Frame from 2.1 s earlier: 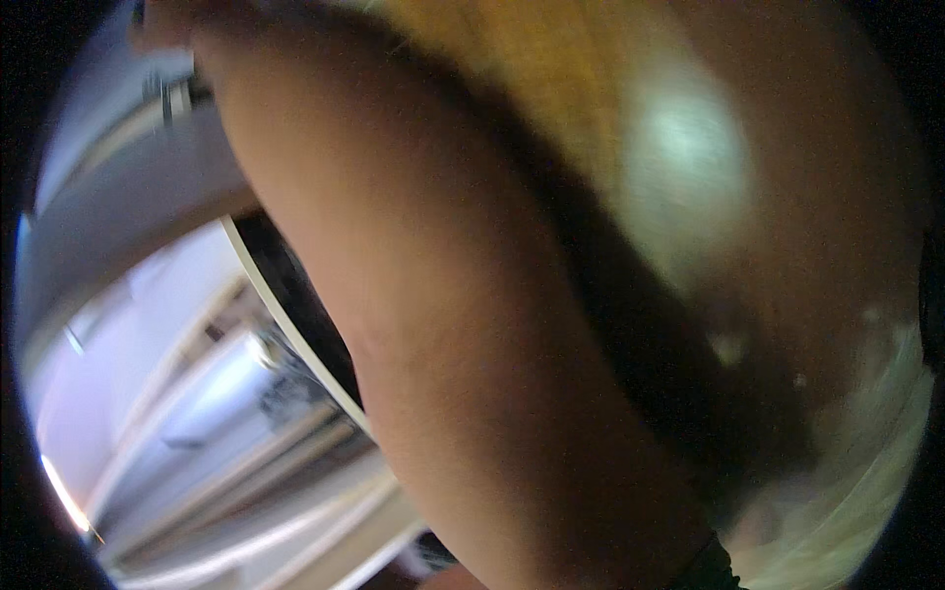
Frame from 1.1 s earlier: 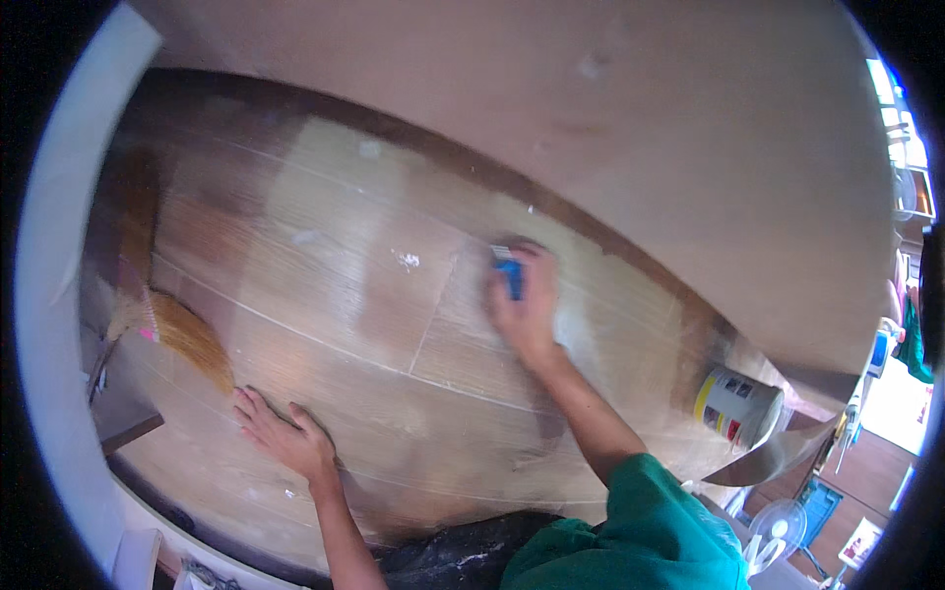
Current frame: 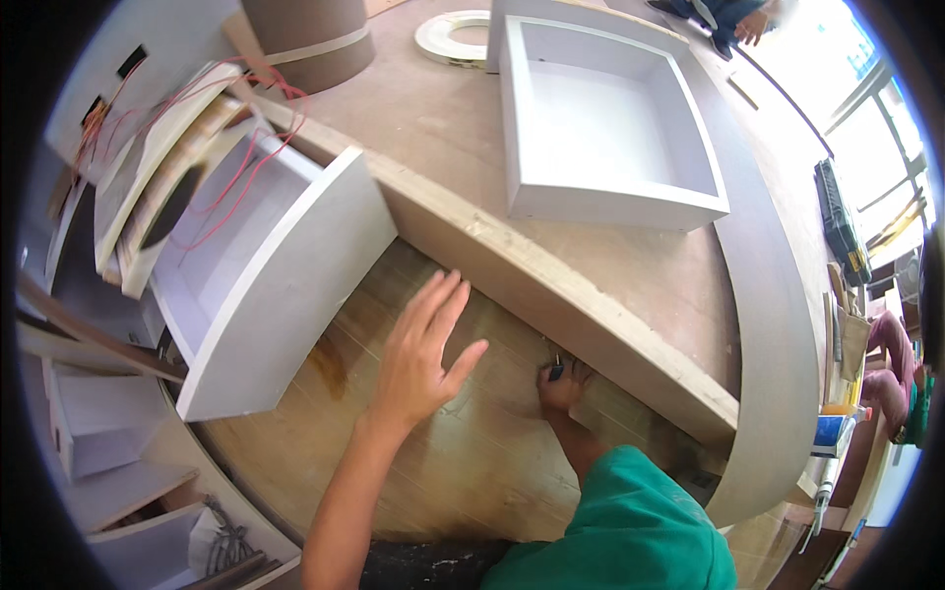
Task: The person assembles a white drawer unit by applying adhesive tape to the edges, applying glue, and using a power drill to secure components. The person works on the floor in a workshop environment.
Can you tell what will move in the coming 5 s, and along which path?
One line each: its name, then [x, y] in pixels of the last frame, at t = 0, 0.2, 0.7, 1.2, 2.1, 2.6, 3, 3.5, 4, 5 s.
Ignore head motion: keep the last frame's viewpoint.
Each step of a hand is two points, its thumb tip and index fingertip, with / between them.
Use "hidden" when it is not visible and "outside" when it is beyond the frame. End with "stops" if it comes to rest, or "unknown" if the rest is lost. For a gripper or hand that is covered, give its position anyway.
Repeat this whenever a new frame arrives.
small blue screwdriver: [555, 370] hidden hidden hidden [790, 458] [803, 385] [807, 394] [807, 384] stops
white edge banding roll: [458, 37] [458, 37] [458, 37] [458, 37] [458, 37] [458, 37] [458, 37] [458, 37] [458, 37] [494, 26]
left hand: [475, 338]/[466, 287] [467, 168]/[465, 139] [407, 221]/[383, 184] [439, 197]/[428, 164] [502, 136]/[490, 111] [607, 261]/[590, 212] [648, 330]/[617, 292] [720, 348]/[677, 332] [404, 65]/[395, 54] [479, 25]/[483, 18]
right hand: [547, 377]/[565, 363] [543, 377]/[563, 364] [525, 399]/[544, 386] [518, 430]/[527, 416] [782, 456]/[789, 449] [797, 381]/[804, 376] [799, 402]/[807, 393] [806, 392]/[811, 377] [792, 388]/[797, 373] [810, 375]/[791, 382]

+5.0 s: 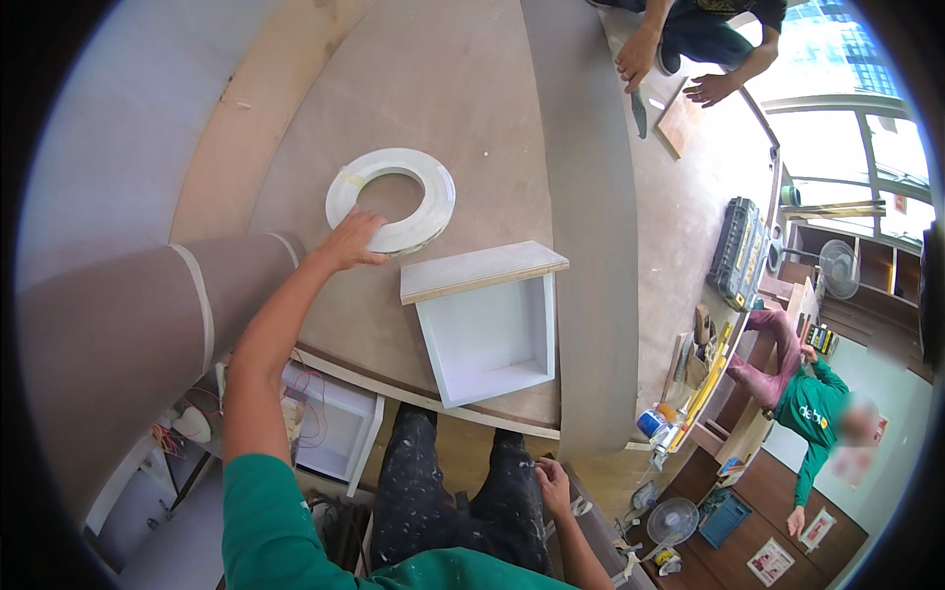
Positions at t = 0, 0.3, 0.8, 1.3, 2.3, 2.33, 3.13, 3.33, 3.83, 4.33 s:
white edge banding roll: [391, 199] [392, 175] [584, 420] [683, 535] [617, 530] [616, 530] [661, 561] [652, 567] [653, 579] [645, 572]
left hand: [384, 258]/[382, 222] [390, 169]/[380, 168] [483, 521]/[516, 458] [645, 571]/[648, 517] [566, 569]/[586, 548] [565, 570]/[587, 548] [573, 571]/[590, 551] [566, 580]/[584, 560] outside/[615, 574] outside/[616, 574]
right hand: [536, 468]/[539, 460] [534, 463]/[537, 451] [648, 450]/[615, 429] [751, 534]/[737, 524] outside outside outside outside outside outside

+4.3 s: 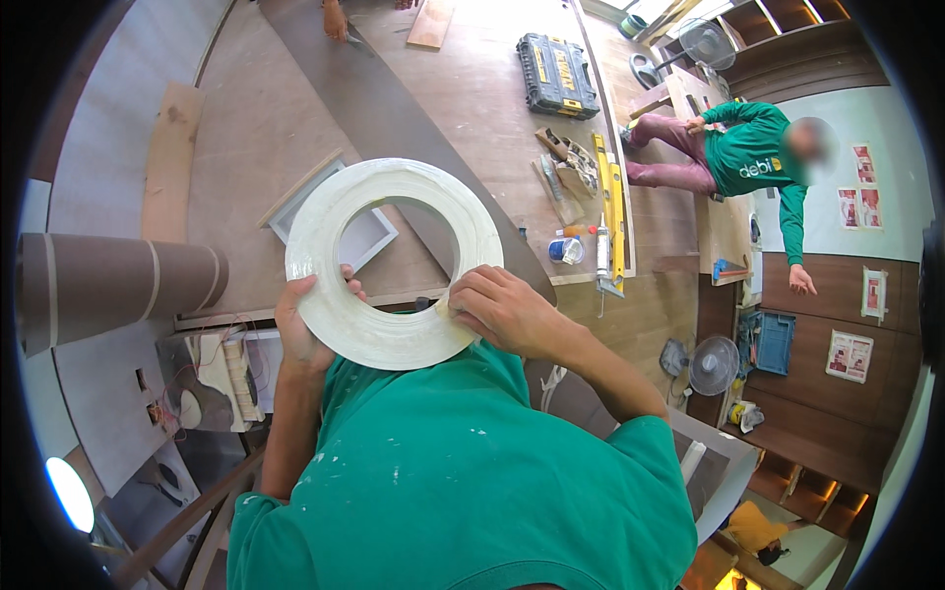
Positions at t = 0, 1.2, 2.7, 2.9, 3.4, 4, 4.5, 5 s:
white edge banding roll: [394, 263] [407, 299] [420, 262] [419, 259] [422, 251] stops
left hand: [308, 276]/[340, 260] [345, 293]/[366, 293] [406, 289]/[407, 284] [404, 284]/[406, 276] [408, 268]/[412, 261] [406, 263]/[408, 258] [409, 270]/[411, 263] [420, 273]/[417, 264]
right hand: [462, 321]/[462, 307] [451, 327]/[458, 310] [431, 287]/[428, 282] [431, 278]/[430, 274] [436, 264]/[439, 261] [446, 260]/[448, 257] stops

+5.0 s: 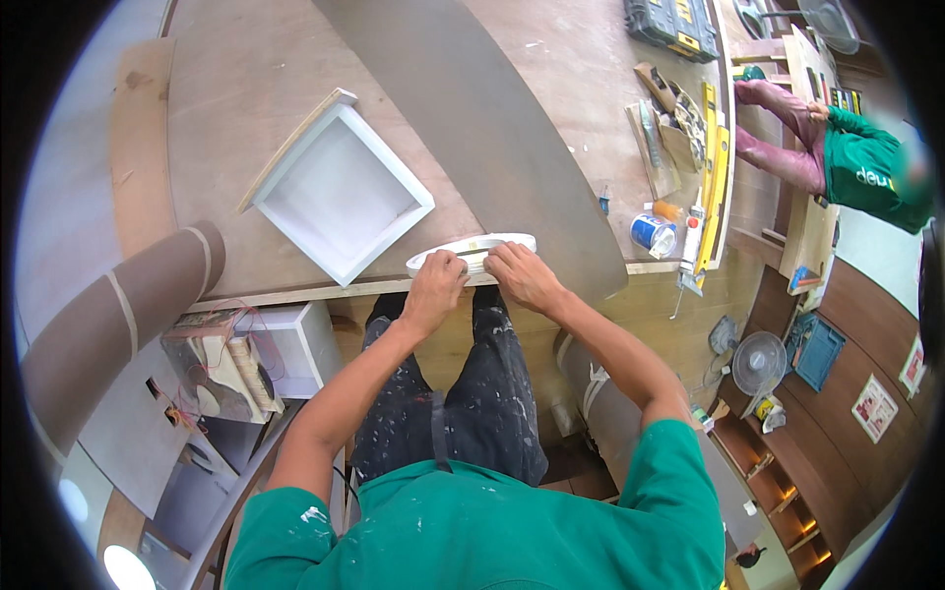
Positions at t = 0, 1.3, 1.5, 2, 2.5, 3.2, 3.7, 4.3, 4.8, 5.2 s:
white edge banding roll: [472, 254] [496, 251] [497, 248] [494, 251] [486, 231] [474, 233] [480, 238] [469, 247] [462, 250] [451, 247]
left hand: [464, 280]/[461, 268] [504, 286]/[498, 252] [505, 287]/[490, 244] [515, 274]/[507, 245] [480, 234]/[498, 228] [484, 208]/[504, 211] [504, 211]/[513, 220] [465, 217]/[490, 220] [446, 220]/[482, 225] [430, 216]/[469, 225]
right hand: [507, 267]/[508, 265] [519, 261]/[525, 258] [522, 266]/[528, 274] [526, 266]/[533, 269] [504, 254]/[513, 252] [513, 234]/[518, 236] [534, 220]/[534, 224] [504, 199]/[505, 199] [476, 211]/[475, 208] [481, 231]/[486, 221]

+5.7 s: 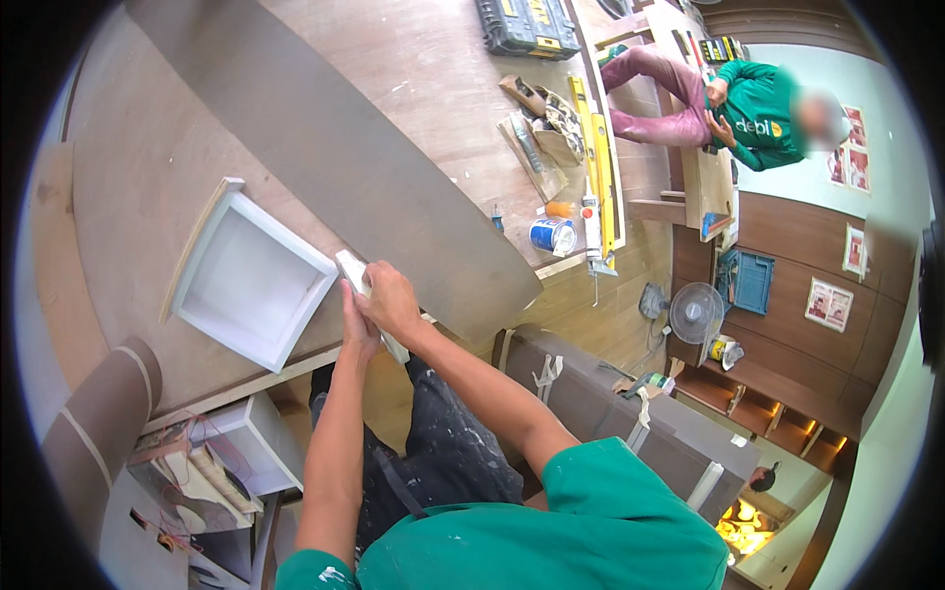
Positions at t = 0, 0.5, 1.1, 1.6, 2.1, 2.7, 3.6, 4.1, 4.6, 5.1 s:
white edge banding roll: [369, 302] [378, 276] [341, 295] [335, 300] [333, 300] [339, 294] [373, 303] [381, 298] [392, 308] [381, 307]
dark flat scraper blade: hidden hidden hidden hidden [528, 103] [528, 99] [452, 252] [413, 330] [416, 338] [406, 338]
left hand: [342, 282]/[374, 273] [381, 266]/[390, 269] [336, 316]/[326, 309] [322, 325]/[314, 323] [320, 325]/[308, 323] [329, 314]/[319, 312] [351, 331]/[347, 320] [378, 332]/[372, 323] [391, 344]/[384, 337] [366, 353]/[354, 351]
right hand: [363, 283]/[371, 269] [461, 241]/[463, 239] [503, 129]/[510, 127] [502, 117]/[509, 115] [511, 116]/[516, 114] [518, 113]/[521, 109] [473, 261]/[466, 255] [422, 321]/[413, 318] [421, 329]/[413, 324] [409, 334]/[411, 324]

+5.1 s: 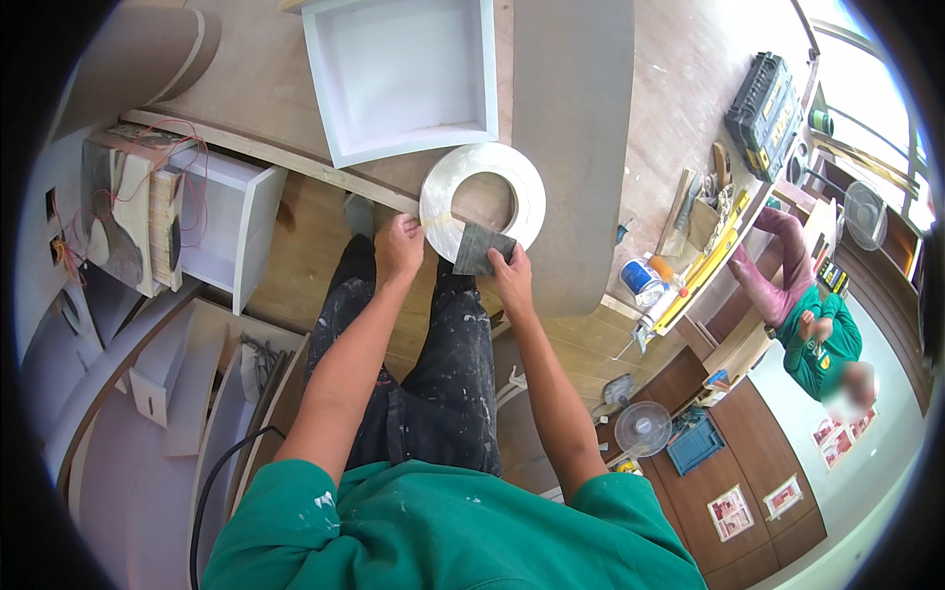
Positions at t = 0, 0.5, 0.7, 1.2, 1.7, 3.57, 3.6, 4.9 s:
dark flat scraper blade: [481, 251] [443, 230] [441, 228] [437, 225] [430, 228] [432, 238] stops
right hand: [490, 250]/[496, 243] [454, 229]/[462, 216] [450, 227]/[459, 218] [446, 222]/[454, 212] [437, 226]/[446, 221] [439, 241]/[450, 231] stops

